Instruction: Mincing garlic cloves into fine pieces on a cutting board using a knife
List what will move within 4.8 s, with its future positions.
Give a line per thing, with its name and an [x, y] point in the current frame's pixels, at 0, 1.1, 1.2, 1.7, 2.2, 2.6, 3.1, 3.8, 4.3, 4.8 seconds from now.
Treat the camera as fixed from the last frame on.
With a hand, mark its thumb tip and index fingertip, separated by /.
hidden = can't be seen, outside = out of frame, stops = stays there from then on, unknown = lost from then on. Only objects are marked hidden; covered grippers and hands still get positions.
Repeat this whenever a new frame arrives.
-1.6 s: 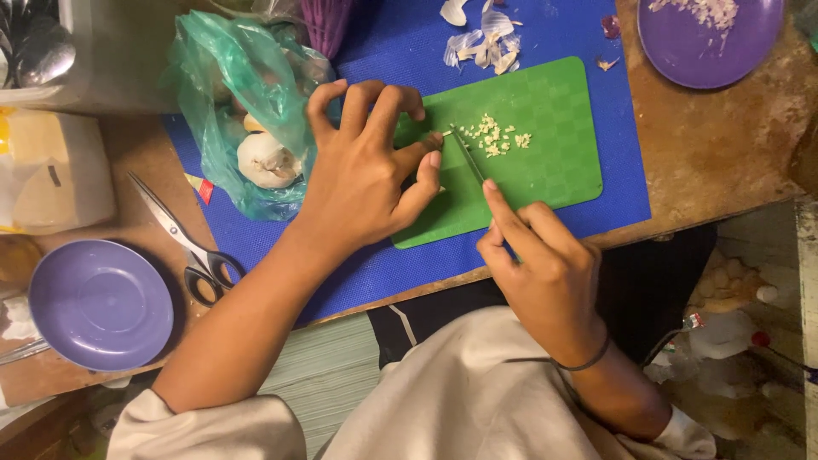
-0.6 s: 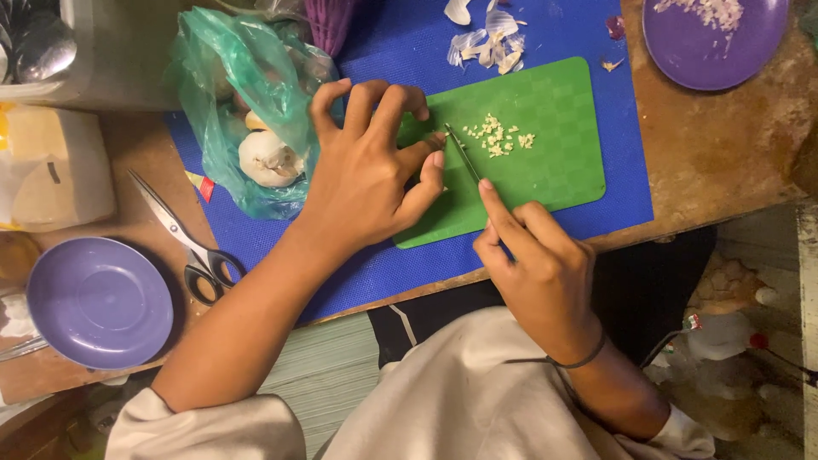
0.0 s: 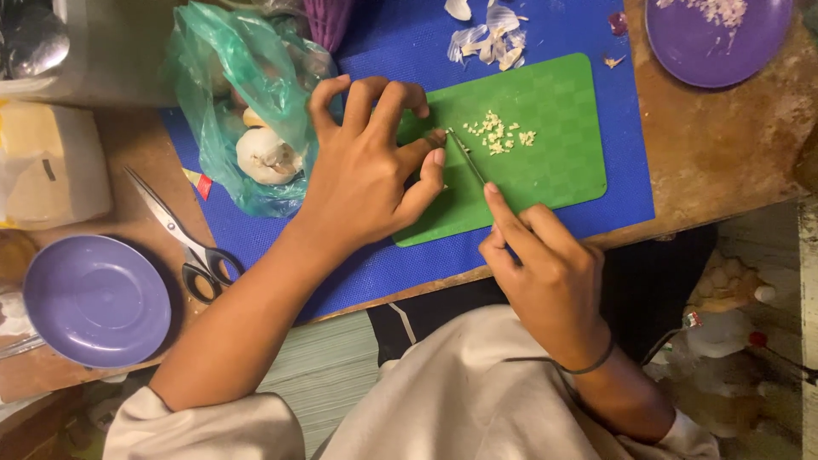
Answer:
small green-handled knife: [483, 183] [489, 181] [482, 182] [470, 173] [491, 183] [468, 179] [490, 177] [503, 193] [500, 191] [491, 183]
garlic sliver: [447, 133] [446, 133] [447, 132] [444, 130] [435, 135] [430, 128] [445, 127] [468, 135] [465, 140] [462, 140]
left hand: [440, 148]/[433, 144] [439, 146]/[432, 145] [439, 146]/[431, 147] [440, 147]/[433, 145] [423, 134]/[413, 158] [408, 122]/[416, 132] [418, 130]/[440, 124] [449, 164]/[464, 136] [450, 164]/[452, 151] [450, 162]/[449, 153]
right hand: [511, 218]/[485, 189] [517, 218]/[491, 188] [511, 220]/[484, 189] [499, 208]/[472, 177] [515, 218]/[495, 186] [495, 213]/[470, 183] [516, 212]/[495, 180] [520, 225]/[506, 193] [519, 226]/[502, 191] [514, 221]/[493, 187]

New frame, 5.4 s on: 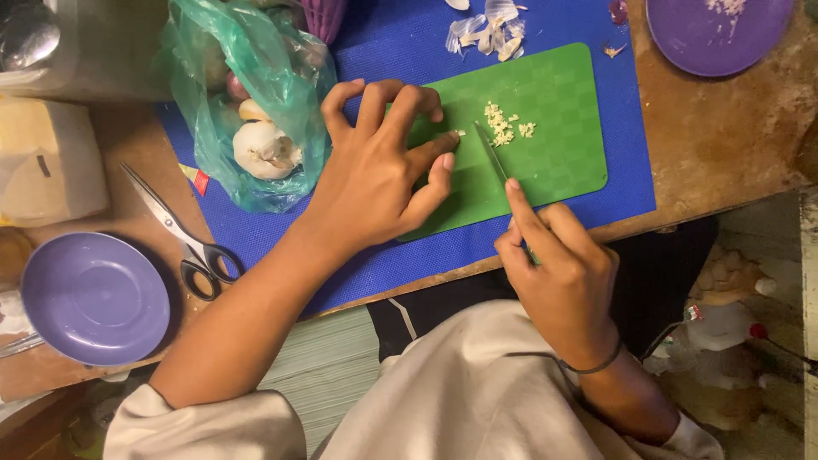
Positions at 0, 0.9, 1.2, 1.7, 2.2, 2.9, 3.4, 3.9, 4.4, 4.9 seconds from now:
small green-handled knife: [506, 180] [494, 182] [496, 178] [481, 170] [512, 183] [505, 171] [509, 175] [493, 178] [493, 180] [486, 179]
garlic sliver: [429, 149] [429, 149] [429, 149] [429, 149] [429, 149] [429, 149] [444, 149] [444, 147] [460, 142] [462, 144]
left hand: [449, 154]/[451, 141] [448, 152]/[450, 142] [449, 153]/[448, 144] [449, 153]/[447, 145] [443, 149]/[441, 151] [413, 132]/[402, 154] [428, 149]/[434, 148] [429, 149]/[409, 168] [438, 166]/[452, 147] [445, 167]/[454, 151]
right hand: [527, 216]/[509, 184] [518, 219]/[495, 188] [519, 217]/[497, 183] [509, 209]/[483, 174] [533, 220]/[515, 187] [526, 207]/[508, 173] [532, 208]/[514, 177] [518, 210]/[497, 181] [520, 212]/[497, 182] [516, 210]/[490, 183]

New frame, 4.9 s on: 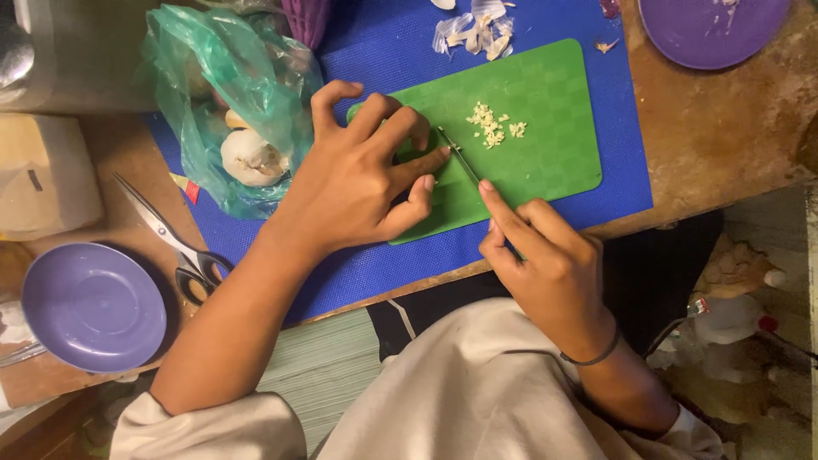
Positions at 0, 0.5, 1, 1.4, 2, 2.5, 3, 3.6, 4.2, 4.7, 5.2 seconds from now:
small green-handled knife: [478, 181] [481, 180] [479, 179] [486, 182] [475, 176] [491, 182] [479, 185] [478, 187] [479, 198] [490, 199] [485, 215]
left hand: [433, 172]/[443, 155] [436, 170]/[440, 157] [440, 172]/[442, 155] [441, 171]/[440, 158] [440, 170]/[441, 159] [442, 174]/[437, 163] [442, 172]/[433, 166] [442, 172]/[431, 167] [414, 144]/[398, 165] [431, 167]/[407, 180] [425, 159]/[405, 169]
right hand: [509, 213]/[481, 186] [514, 212]/[482, 183] [511, 213]/[480, 183] [520, 214]/[489, 188] [510, 208]/[477, 180] [521, 214]/[495, 187] [512, 216]/[480, 190] [508, 220]/[481, 192] [510, 228]/[482, 202] [521, 226]/[494, 201] [518, 241]/[489, 218]

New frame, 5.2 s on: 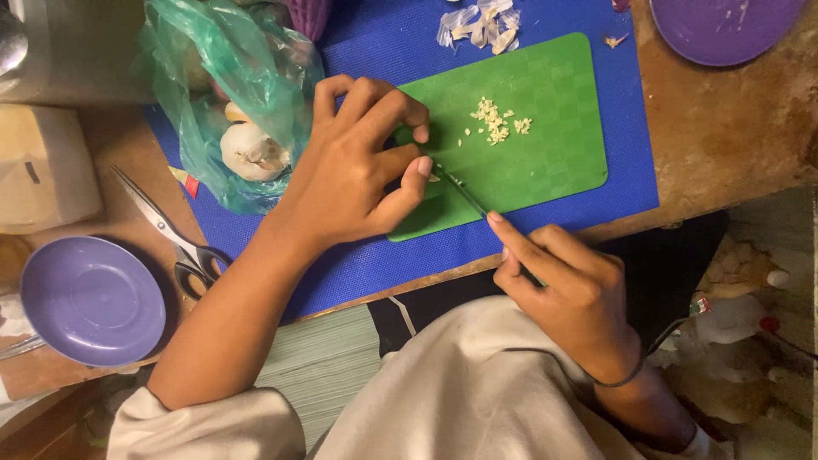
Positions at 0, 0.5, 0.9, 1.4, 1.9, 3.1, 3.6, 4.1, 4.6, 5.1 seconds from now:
small green-handled knife: [487, 213] [481, 221] [485, 220] [496, 208] [502, 205] [487, 191] [485, 187] [486, 186] [484, 183] [499, 184]
garlic sliver: hidden hidden hidden [430, 171] [434, 165] [446, 149] stops
left hand: [426, 156]/[406, 166] [430, 159]/[402, 177] [427, 157]/[403, 173] [410, 136]/[396, 162] [415, 140]/[400, 167] [430, 187]/[435, 162] stops
right hand: [520, 240]/[491, 217] [520, 246]/[485, 224] [523, 248]/[489, 223] [531, 237]/[501, 210] [537, 235]/[506, 208] [518, 221]/[491, 195] [517, 214]/[487, 191] [522, 214]/[491, 191] [517, 214]/[486, 188] [528, 213]/[500, 187]

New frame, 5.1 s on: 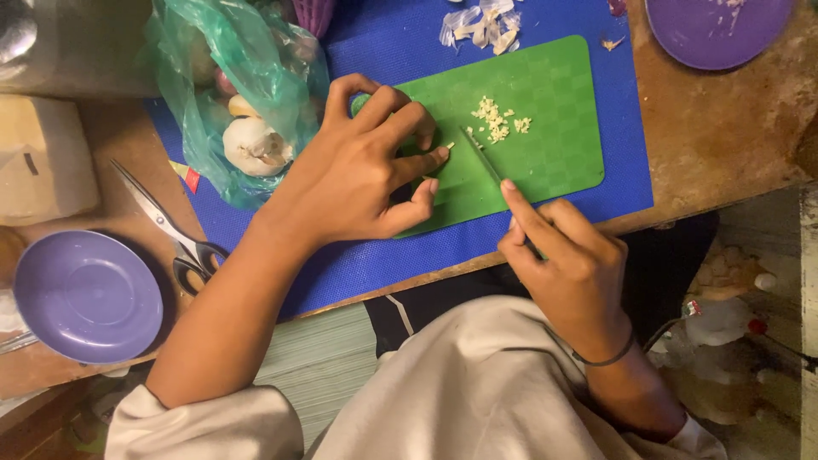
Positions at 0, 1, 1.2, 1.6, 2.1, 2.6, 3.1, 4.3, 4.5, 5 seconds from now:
small green-handled knife: [501, 181] [495, 190] [493, 187] [486, 188] [496, 187] [483, 191] [487, 191] [492, 190] [488, 193] [496, 187]
left hand: [438, 178]/[436, 160] [439, 176]/[436, 160] [439, 176]/[435, 162] [439, 176]/[438, 161] [439, 174]/[437, 162] [439, 173]/[432, 167] [438, 171]/[434, 166] [436, 166]/[429, 168] [436, 166]/[429, 168] [432, 198]/[429, 198]
right hand: [530, 210]/[503, 185] [526, 217]/[499, 192] [524, 216]/[497, 191] [519, 219]/[488, 193] [526, 215]/[500, 190] [518, 221]/[486, 194] [519, 223]/[490, 196] [524, 216]/[497, 191] [518, 222]/[492, 197] [526, 213]/[500, 188]

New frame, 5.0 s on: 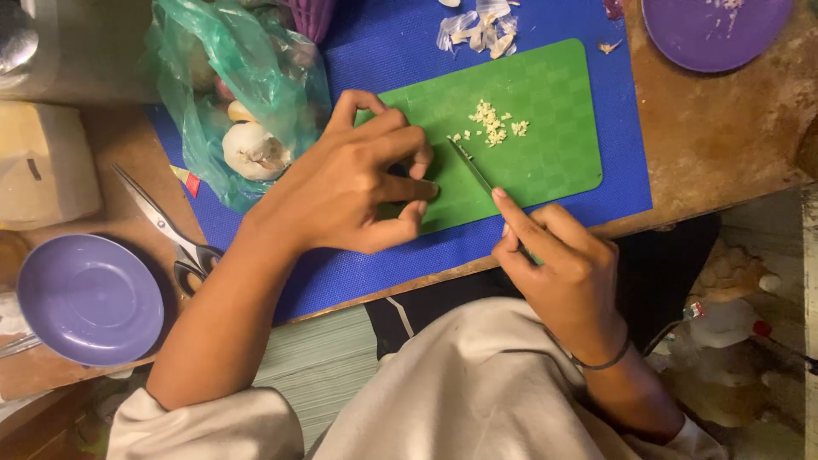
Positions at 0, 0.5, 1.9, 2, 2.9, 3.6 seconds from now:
small green-handled knife: [492, 190] [501, 185] [492, 194] [492, 194] [484, 184] [479, 180]
garlic sliver: [436, 189] [439, 175] [449, 147] stops
left hand: [427, 202]/[425, 202] [420, 205]/[435, 176] [419, 181]/[437, 144] [420, 179]/[441, 147] [425, 180]/[438, 151] [428, 180]/[438, 150]
right hand: [522, 216]/[496, 192] [526, 212]/[505, 186] [518, 222]/[498, 195] [517, 220]/[498, 193] [517, 214]/[488, 188] [512, 212]/[481, 184]

